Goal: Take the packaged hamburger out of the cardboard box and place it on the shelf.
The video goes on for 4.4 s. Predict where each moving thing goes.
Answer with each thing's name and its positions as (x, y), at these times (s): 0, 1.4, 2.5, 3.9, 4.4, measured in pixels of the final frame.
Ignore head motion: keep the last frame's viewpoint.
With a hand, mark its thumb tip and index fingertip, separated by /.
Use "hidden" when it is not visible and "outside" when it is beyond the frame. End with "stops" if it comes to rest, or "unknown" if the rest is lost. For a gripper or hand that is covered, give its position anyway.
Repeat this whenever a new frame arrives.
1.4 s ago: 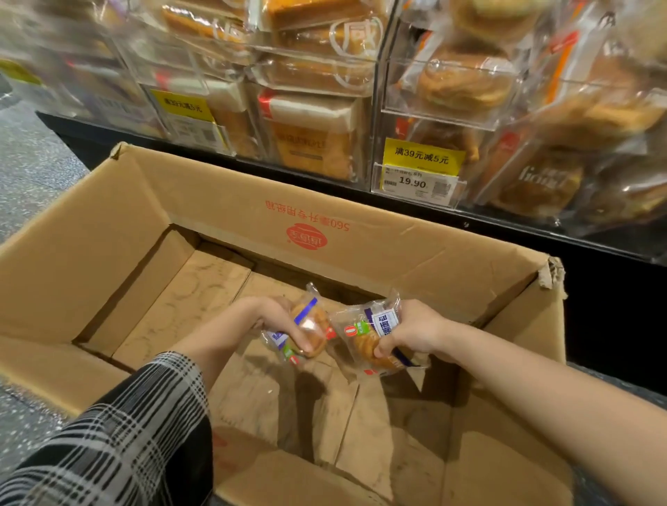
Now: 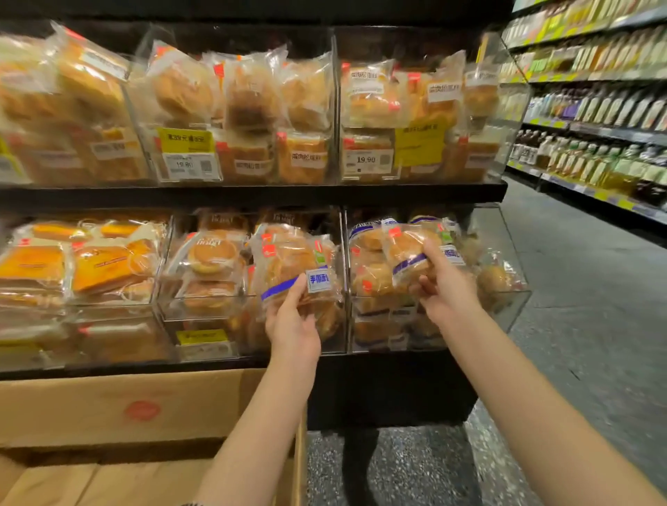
packaged bun with blue stripe: (293, 271) (370, 259) (391, 262) (377, 258) (377, 258)
packaged bun with blue stripe: (419, 254) hidden (447, 260) stops
left hand: (309, 279)/(293, 278) (349, 258)/(359, 259) (410, 301)/(405, 246) (337, 277)/(327, 236) (327, 291)/(302, 244)
right hand: (418, 241)/(422, 255) (380, 287)/(370, 222) (417, 278)/(425, 222) (365, 261)/(358, 235) (364, 282)/(368, 234)

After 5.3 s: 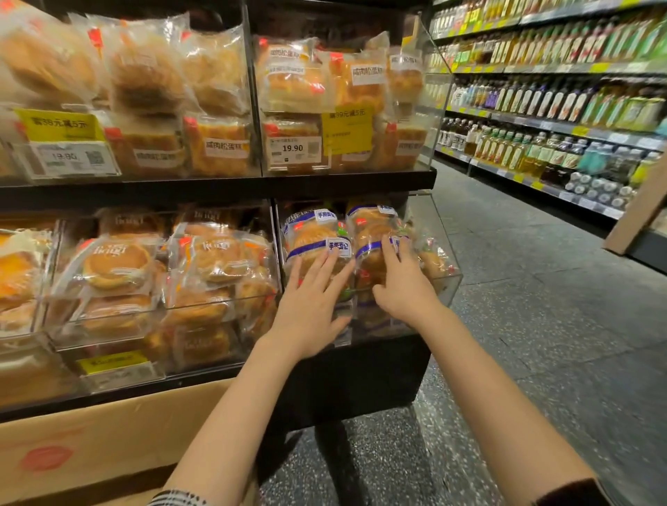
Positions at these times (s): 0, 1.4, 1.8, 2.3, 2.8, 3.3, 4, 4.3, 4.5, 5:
left hand: (354, 307)/(354, 250) (130, 285)/(122, 253) (93, 315)/(86, 270) outside outside outside outside outside outside (45, 201)/(88, 202)
right hand: (375, 283)/(388, 231) (168, 277)/(176, 246) (144, 296)/(150, 238) outside outside outside outside outside outside (150, 145)/(141, 154)

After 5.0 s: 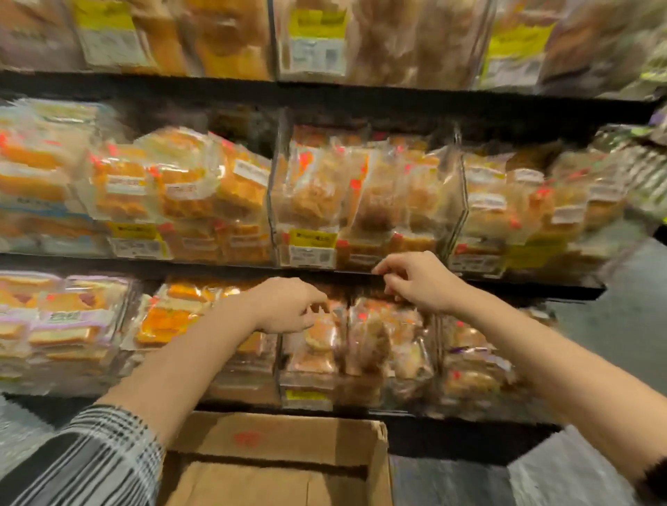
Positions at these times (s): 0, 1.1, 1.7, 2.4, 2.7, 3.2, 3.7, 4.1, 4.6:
open cardboard box: (266, 469) (266, 469) (266, 469) (266, 469) (266, 469) (266, 469) (266, 469) (266, 469) outside
left hand: (320, 309)/(333, 300) outside outside outside outside outside/(153, 469) outside outside outside
right hand: (389, 274)/(376, 272) outside outside outside outside (288, 330)/(268, 337) (292, 431)/(290, 419) (307, 438)/(299, 412) (294, 460)/(302, 438)

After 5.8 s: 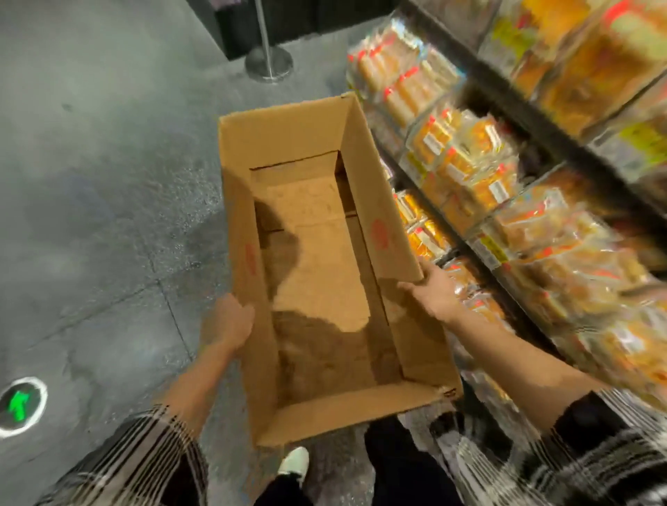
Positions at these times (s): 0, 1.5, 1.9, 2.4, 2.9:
open cardboard box: (323, 271) outside outside outside (607, 457)
left hand: (245, 305)/(242, 314) outside outside outside (615, 480)/(618, 458)

